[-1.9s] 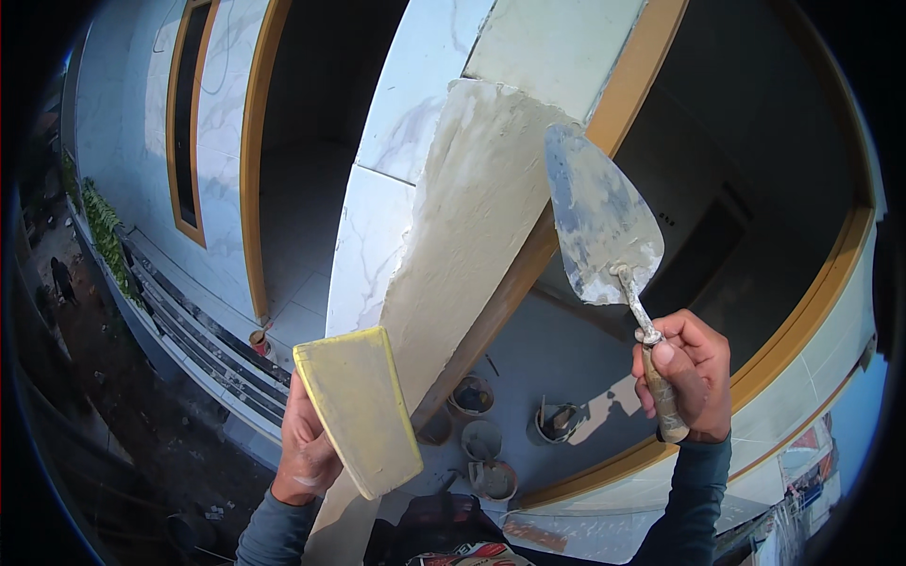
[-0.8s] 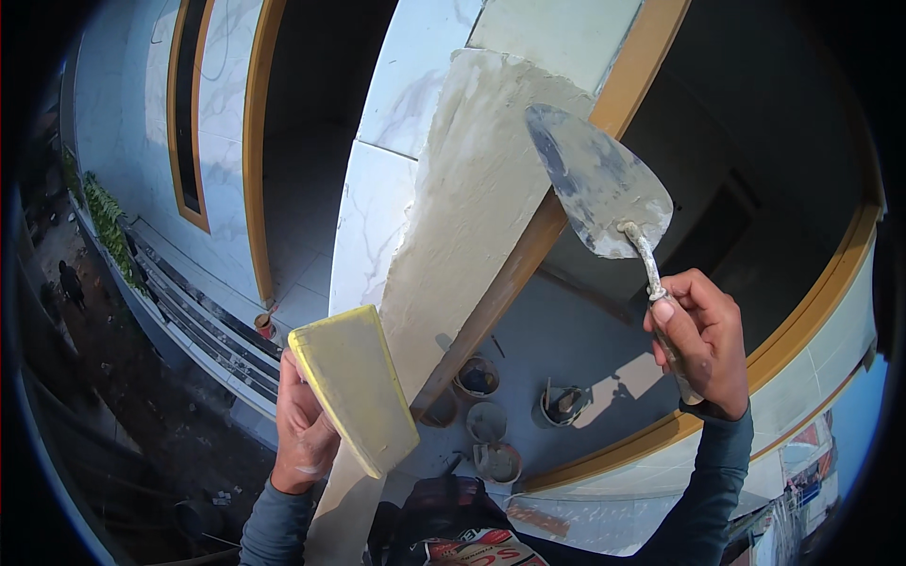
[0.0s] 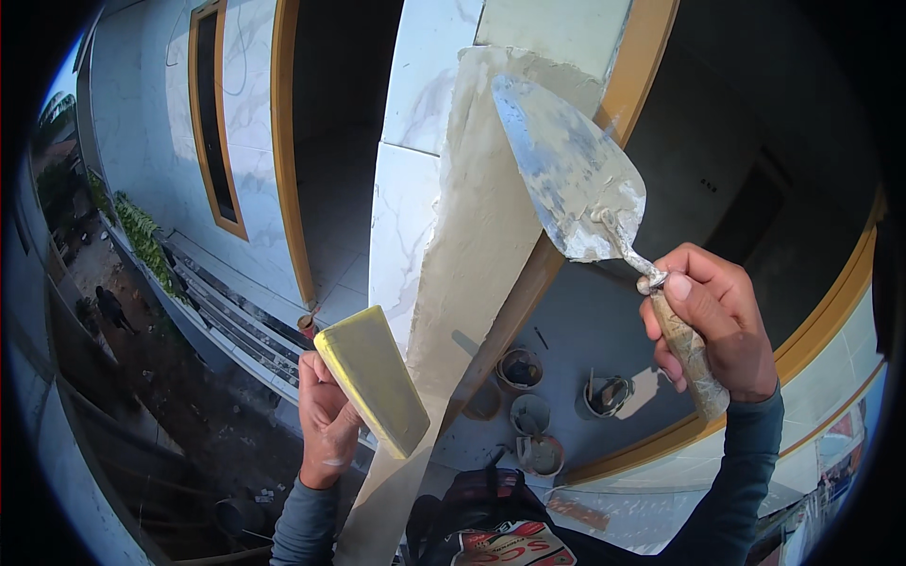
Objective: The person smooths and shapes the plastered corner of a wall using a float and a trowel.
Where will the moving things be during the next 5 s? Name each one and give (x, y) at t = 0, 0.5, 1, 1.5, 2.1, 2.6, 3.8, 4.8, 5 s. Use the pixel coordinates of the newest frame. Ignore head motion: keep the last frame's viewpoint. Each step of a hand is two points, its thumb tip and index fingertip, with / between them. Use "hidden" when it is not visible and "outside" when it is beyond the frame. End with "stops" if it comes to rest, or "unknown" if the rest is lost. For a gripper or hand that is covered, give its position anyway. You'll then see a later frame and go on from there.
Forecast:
yellow plastering float: (372, 379) (355, 378) (365, 374) (373, 375) (373, 380) (377, 375) (522, 116) (386, 231) (356, 325)
steel trowel with wooden handle: (589, 198) (573, 265) (571, 282) (558, 316) (609, 224) (547, 323) (527, 359) (529, 382) (525, 380)
left hand: (373, 396)/(328, 375) (354, 395)/(314, 376) (363, 391)/(322, 373) (373, 391)/(329, 372) (370, 397)/(330, 374) (378, 393)/(331, 374) (501, 134)/(486, 101) (378, 250)/(368, 245) (350, 338)/(333, 345)
right hand: (677, 271)/(659, 298) (633, 345)/(624, 358) (630, 343)/(628, 346) (615, 379)/(617, 379) (668, 313)/(667, 311) (597, 384)/(603, 371) (580, 407)/(573, 407) (575, 412)/(567, 416) (572, 412)/(562, 414)

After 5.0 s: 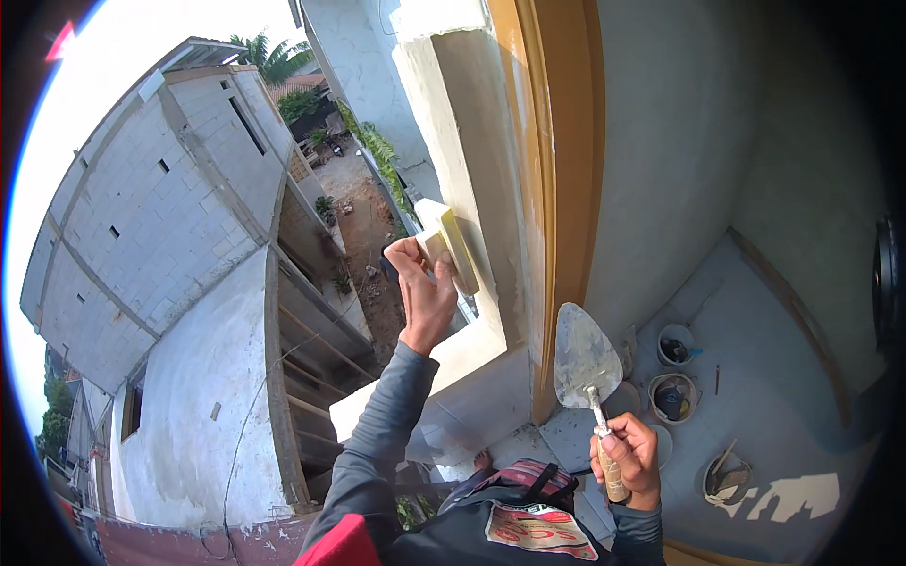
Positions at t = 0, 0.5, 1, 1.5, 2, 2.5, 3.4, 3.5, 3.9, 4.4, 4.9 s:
yellow plastering float: (447, 245) (472, 253) (402, 295) (436, 101) (460, 272) (391, 257) (476, 285) (458, 291) (484, 290) (472, 288) (479, 293)
steel trowel with wooden handle: (587, 374) (562, 309) (499, 165) (518, 302) (507, 184) (509, 213) (607, 238) (601, 218) (583, 181) (607, 229) (572, 110)
left hand: (443, 253)/(419, 249) (471, 267)/(450, 255) (401, 309)/(374, 303) (431, 104)/(376, 94) (457, 282)/(433, 271) (389, 267)/(353, 260) (476, 291)/(447, 286) (459, 299)/(430, 297) (487, 306)/(450, 302) (475, 304)/(439, 300) (480, 310)/(447, 304)
right hand: (607, 437)/(603, 435) (580, 395)/(575, 389) (522, 251)/(508, 257) (529, 355)/(515, 355) (533, 278)/(517, 282) (525, 287)/(513, 300) (606, 358)/(608, 341) (609, 348)/(618, 331) (615, 306)/(637, 295) (610, 350)/(632, 341) (612, 234)/(641, 241)

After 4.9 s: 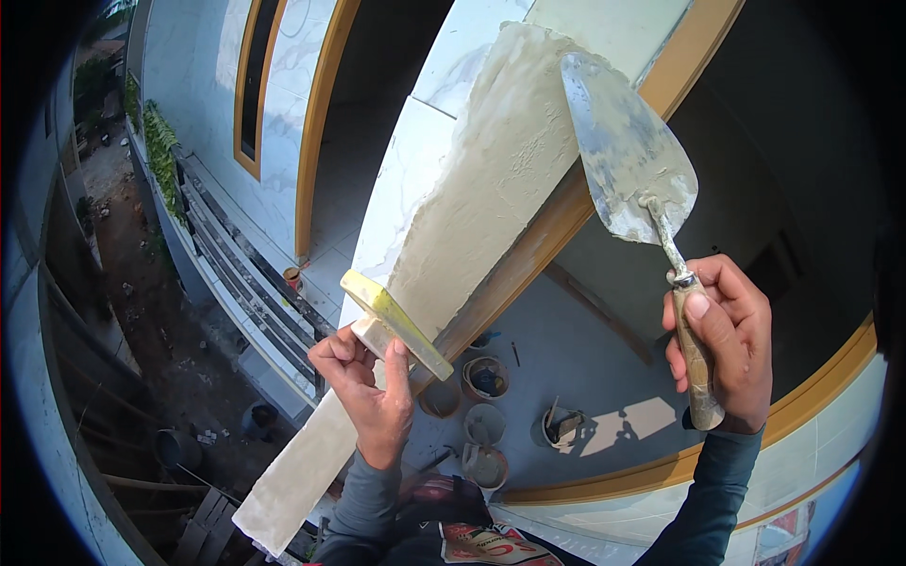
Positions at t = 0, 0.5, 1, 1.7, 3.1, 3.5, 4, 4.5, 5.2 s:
yellow plastering float: (392, 325) (379, 323) (387, 324) (360, 334) (349, 343) (359, 339) (390, 299) (370, 304) (372, 306)
steel trowel with wooden handle: (638, 177) (603, 229) (660, 165) (484, 355) (490, 342) (453, 369) (459, 389) (425, 372) (399, 384)
left hand: (397, 344)/(350, 346) (385, 344)/(340, 345) (392, 346)/(345, 347) (365, 354)/(322, 358) (349, 357)/(307, 365) (360, 352)/(319, 359) (397, 322)/(363, 319) (376, 317)/(350, 328) (378, 323)/(351, 336)
right hand: (696, 285)/(680, 282) (645, 336)/(637, 328) (702, 282)/(690, 277) (519, 426)/(522, 412) (513, 419)/(519, 397) (475, 427)/(479, 410) (476, 454)/(469, 445) (455, 427)/(444, 417) (436, 430)/(425, 424)

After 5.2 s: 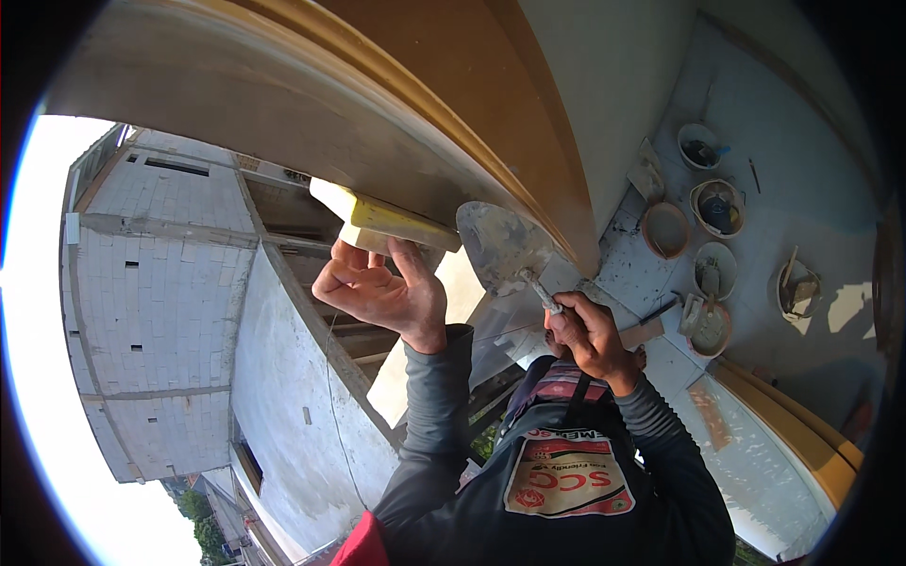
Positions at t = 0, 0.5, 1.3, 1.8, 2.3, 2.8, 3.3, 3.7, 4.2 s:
yellow plastering float: (382, 216) (243, 175) (304, 261) (331, 264) (347, 265) (358, 272) (387, 250) (404, 198) (413, 227)
steel trowel with wooden handle: (514, 260) (530, 253) (516, 263) (499, 241) (464, 189) (538, 264) (527, 256) (533, 245) (500, 227)
left hand: (398, 229)/(357, 261) (257, 183)/(224, 238) (309, 275)/(281, 311) (336, 278)/(306, 310) (360, 280)/(329, 310) (373, 285)/(341, 313) (401, 267)/(365, 290) (429, 221)/(386, 246) (417, 238)/(389, 252)
right hand: (554, 319)/(551, 307) (556, 318)/(545, 312) (537, 307)/(521, 316) (526, 292)/(509, 308) (523, 289)/(501, 304) (558, 314)/(545, 329) (549, 299)/(536, 315) (568, 313)/(554, 320) (542, 293)/(532, 299)

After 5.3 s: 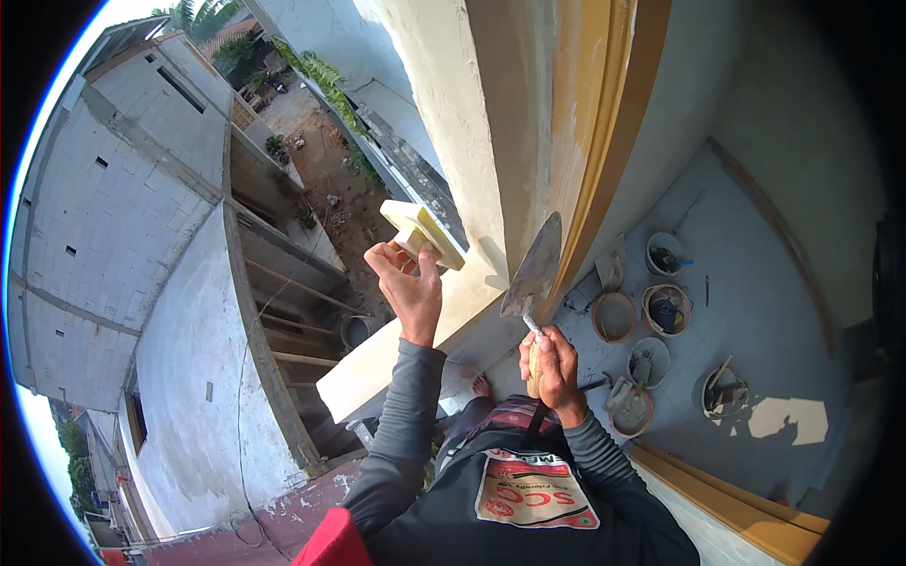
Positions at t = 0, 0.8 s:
yellow plastering float: (422, 233) (508, 203)
steel trowel with wooden handle: (532, 280) (551, 309)
left hand: (426, 245)/(397, 250) (500, 238)/(459, 237)
right hand: (543, 337)/(526, 343) (559, 356)/(543, 367)

